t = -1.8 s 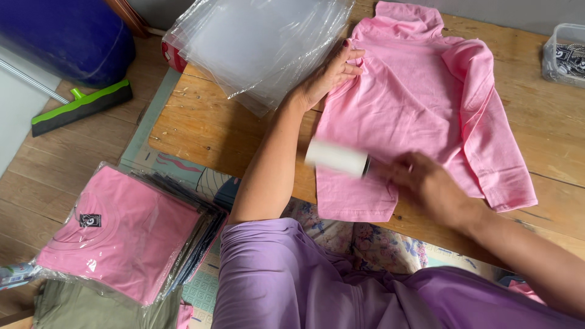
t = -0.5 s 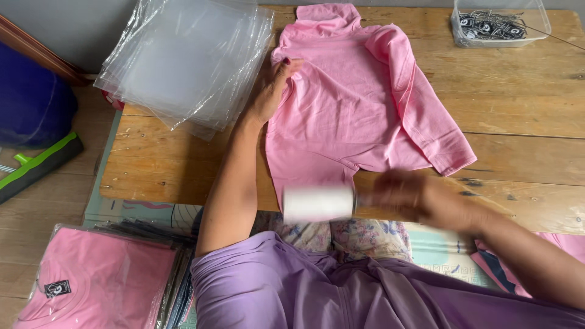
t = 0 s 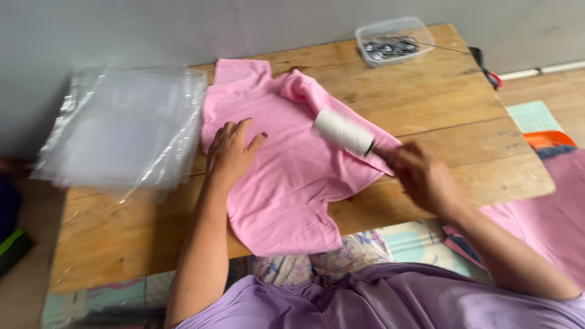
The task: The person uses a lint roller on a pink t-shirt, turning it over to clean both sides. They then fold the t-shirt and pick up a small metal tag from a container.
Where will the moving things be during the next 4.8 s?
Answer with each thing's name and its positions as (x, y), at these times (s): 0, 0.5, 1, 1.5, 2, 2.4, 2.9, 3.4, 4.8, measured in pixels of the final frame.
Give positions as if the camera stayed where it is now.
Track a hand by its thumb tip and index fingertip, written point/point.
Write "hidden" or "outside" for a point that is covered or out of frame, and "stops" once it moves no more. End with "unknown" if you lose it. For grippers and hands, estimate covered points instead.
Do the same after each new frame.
pink t-shirt: (283, 160) (292, 156) (292, 156) (292, 156) (299, 155) (321, 151) (313, 151) (320, 149) (346, 161)
white lint roller with gray handle: (356, 139) (490, 84) (371, 34) (337, 37) (359, 37) stops
left hand: (262, 138)/(250, 123) (284, 169)/(265, 129) (284, 171)/(265, 130) (282, 173)/(266, 133) (284, 171)/(269, 133) (318, 228)/(314, 188) (300, 254)/(286, 225) (260, 276)/(263, 261) (244, 225)/(259, 201)
right hand: (389, 165)/(383, 158) (505, 117)/(503, 98) (385, 7)/(386, 15) (344, 19)/(339, 15) (390, 132)/(390, 128) (441, 128)/(444, 116) (386, 96)/(387, 94) (427, 149)/(432, 125) (463, 177)/(468, 181)

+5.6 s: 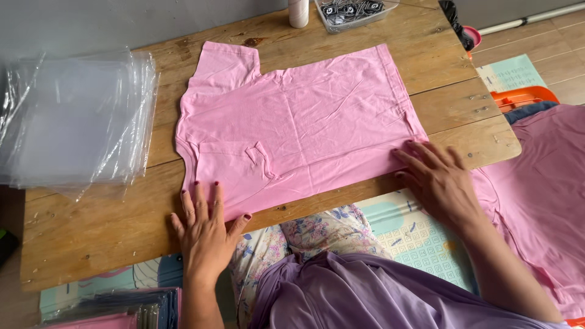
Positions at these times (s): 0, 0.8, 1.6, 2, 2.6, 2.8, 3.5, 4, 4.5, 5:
pink t-shirt: (299, 133) (295, 141) (304, 141) (301, 139) (302, 146) (298, 134) (299, 133) (299, 138) (293, 130) (297, 129)
left hand: (248, 217)/(218, 181) (215, 161)/(190, 144) (217, 70)/(212, 66) (173, 117)/(175, 106) (173, 119)/(186, 110) (171, 114)/(182, 105) (227, 148)/(227, 148) (173, 116)/(181, 105) (161, 104)/(159, 88) (278, 118)/(276, 98)
right hand: (399, 177)/(395, 153) (388, 126)/(382, 98) (378, 60)/(375, 57) (392, 75)/(387, 67) (388, 70)/(392, 64) (384, 64)/(386, 50) (385, 75)/(384, 69) (378, 65)/(376, 54) (387, 53)/(388, 47) (386, 56)/(386, 54)

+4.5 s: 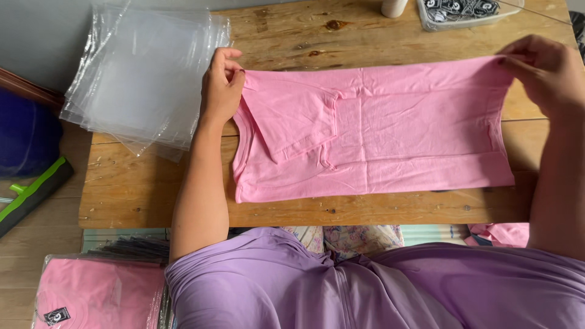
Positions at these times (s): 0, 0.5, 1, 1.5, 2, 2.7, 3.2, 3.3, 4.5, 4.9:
pink t-shirt: (364, 131) (365, 129) (354, 131) (361, 138) (381, 139) (309, 140) (305, 139) (304, 152) (382, 102) (385, 106)
left hand: (237, 75)/(239, 57) (354, 115)/(355, 91) (456, 103)/(441, 68) (504, 188)/(494, 169) (518, 187)/(518, 183) (259, 197)/(249, 189) (206, 192)/(195, 180) (226, 176)/(216, 163) (308, 86)/(305, 90) (298, 103)/(294, 95)
right hand: (496, 65)/(499, 58) (491, 67)/(491, 65) (520, 53)/(517, 52) (472, 74)/(475, 65) (511, 60)/(513, 37) (294, 41)/(297, 24) (352, 158)/(347, 113) (357, 165)/(349, 125) (399, 161)/(392, 155) (418, 168)/(404, 165)

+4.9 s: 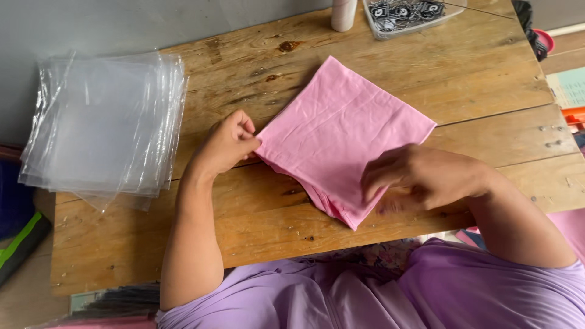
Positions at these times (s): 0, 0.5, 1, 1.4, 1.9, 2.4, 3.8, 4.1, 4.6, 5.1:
pink t-shirt: (343, 137) (341, 147) (335, 160) (347, 147) (323, 85) (311, 153) (334, 179) stops
left hand: (259, 141)/(253, 135) (255, 146)/(248, 135) (274, 143)/(273, 144) (315, 149)/(314, 147) (223, 101)/(263, 83) (245, 116)/(212, 89) (316, 152)/(295, 112) (320, 158)/(298, 114) (324, 177)/(304, 127) (322, 179)/(302, 130)
right hand: (380, 205)/(367, 200) (403, 110)/(408, 101) (331, 103)/(323, 74) (344, 80)/(354, 73) (320, 65)/(322, 71) (323, 269)/(291, 222) (388, 70)/(395, 47) (421, 35)/(418, 33) (397, 33)/(388, 19) outside

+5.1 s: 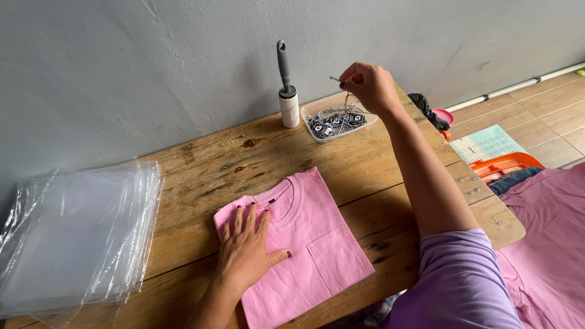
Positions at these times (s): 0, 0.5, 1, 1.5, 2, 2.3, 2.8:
small black tag with string: (339, 80) (340, 88) (341, 96) (342, 102) (338, 92) (346, 76) (310, 92)
left hand: (291, 253)/(267, 210) (290, 254)/(267, 208) (290, 253)/(267, 209) (290, 253)/(267, 210) (291, 253)/(267, 209) (290, 254)/(267, 210) (280, 227)/(279, 207)
right hand: (343, 87)/(342, 85) (354, 105)/(351, 108) (362, 118)/(356, 116) (336, 113)/(349, 111) (340, 86)/(336, 95) (351, 73)/(350, 76) (320, 86)/(312, 97)

